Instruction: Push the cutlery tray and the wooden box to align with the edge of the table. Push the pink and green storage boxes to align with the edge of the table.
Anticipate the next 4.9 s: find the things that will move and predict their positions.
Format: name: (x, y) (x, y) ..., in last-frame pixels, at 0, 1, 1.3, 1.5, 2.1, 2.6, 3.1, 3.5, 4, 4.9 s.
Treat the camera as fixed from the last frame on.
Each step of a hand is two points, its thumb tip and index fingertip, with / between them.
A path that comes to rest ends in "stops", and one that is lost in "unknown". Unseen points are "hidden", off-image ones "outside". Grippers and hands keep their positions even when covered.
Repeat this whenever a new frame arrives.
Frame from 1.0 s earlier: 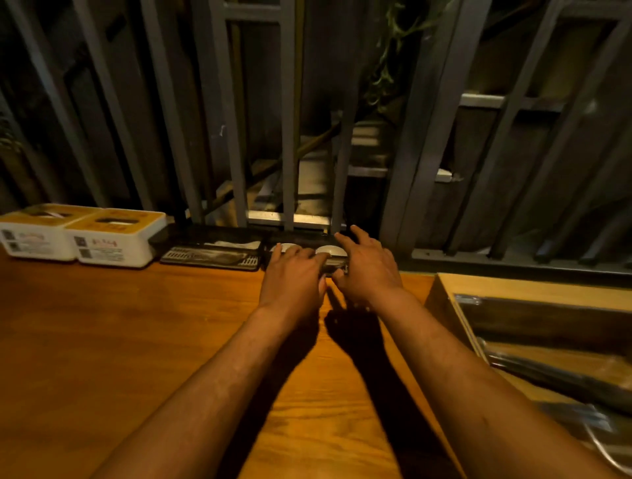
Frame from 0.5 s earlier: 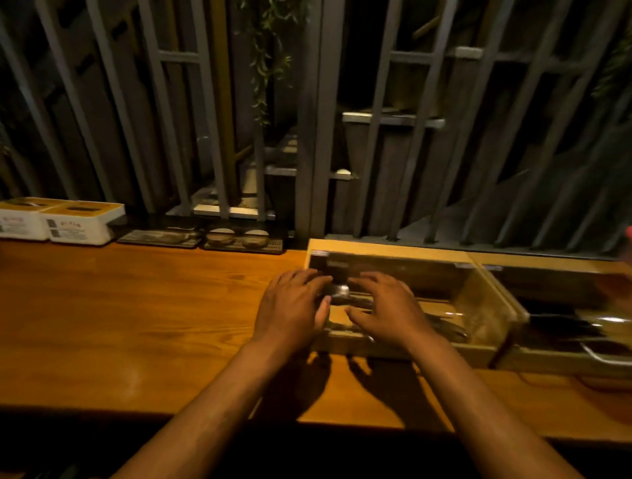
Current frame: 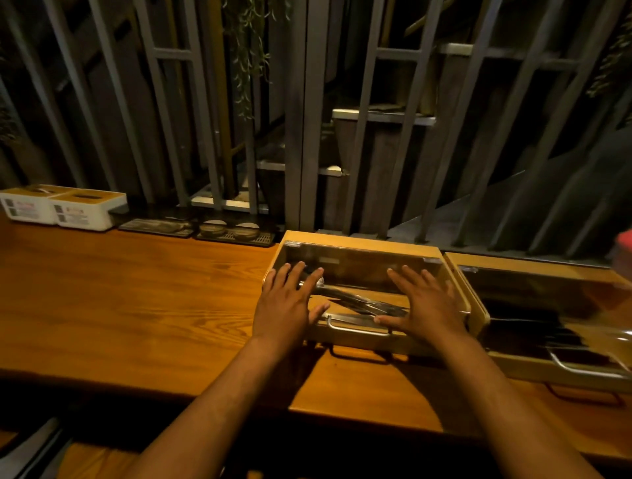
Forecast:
wooden clear-lidded box of metal ladles: (365, 291) (335, 244) (334, 243) (333, 243) (321, 243) stops
wooden clear-lidded box of black chopsticks: (548, 318) (548, 318) (548, 318) (548, 318) (548, 318) (529, 314) (487, 282) (466, 258) (469, 256) (496, 261)
left hand: (330, 300)/(319, 267) (308, 240)/(302, 219) (309, 241)/(302, 218) (310, 242)/(304, 217) (524, 310)/(517, 283) (545, 332)/(533, 294) (489, 280)/(472, 255) (461, 252)/(444, 234) (460, 254)/(447, 232) outside
right hand: (375, 316)/(389, 265) (344, 252)/(356, 219) (345, 252)/(356, 217) (348, 256)/(357, 220) (513, 314)/(509, 278) (595, 347)/(586, 296) (524, 296)/(523, 256) (489, 268)/(490, 234) (495, 269)/(495, 236) outside

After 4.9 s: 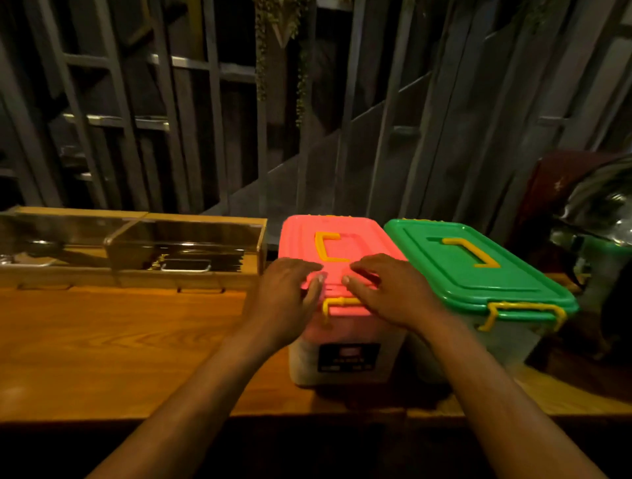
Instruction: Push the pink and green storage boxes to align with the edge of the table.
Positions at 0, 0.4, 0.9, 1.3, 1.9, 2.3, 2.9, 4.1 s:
storage box with pink lid: (343, 296) (330, 287) (310, 261) (306, 253) stops
storage box with green lid: (474, 296) (474, 296) (474, 296) (474, 296) (474, 296) (474, 296) (445, 289) (402, 256)
left hand: (323, 278)/(321, 267) (316, 287)/(304, 266) (292, 250)/(284, 238) (286, 240)/(279, 230) (324, 249)/(318, 232) (479, 289)/(462, 272) (474, 298)/(451, 276) (417, 255)/(401, 242)
right hand: (345, 288)/(351, 268) (339, 308)/(338, 261) (314, 268)/(314, 231) (307, 257)/(310, 221) (327, 260)/(332, 238) (498, 287)/(497, 267) (504, 302)/(483, 264) (436, 250)/(441, 234)

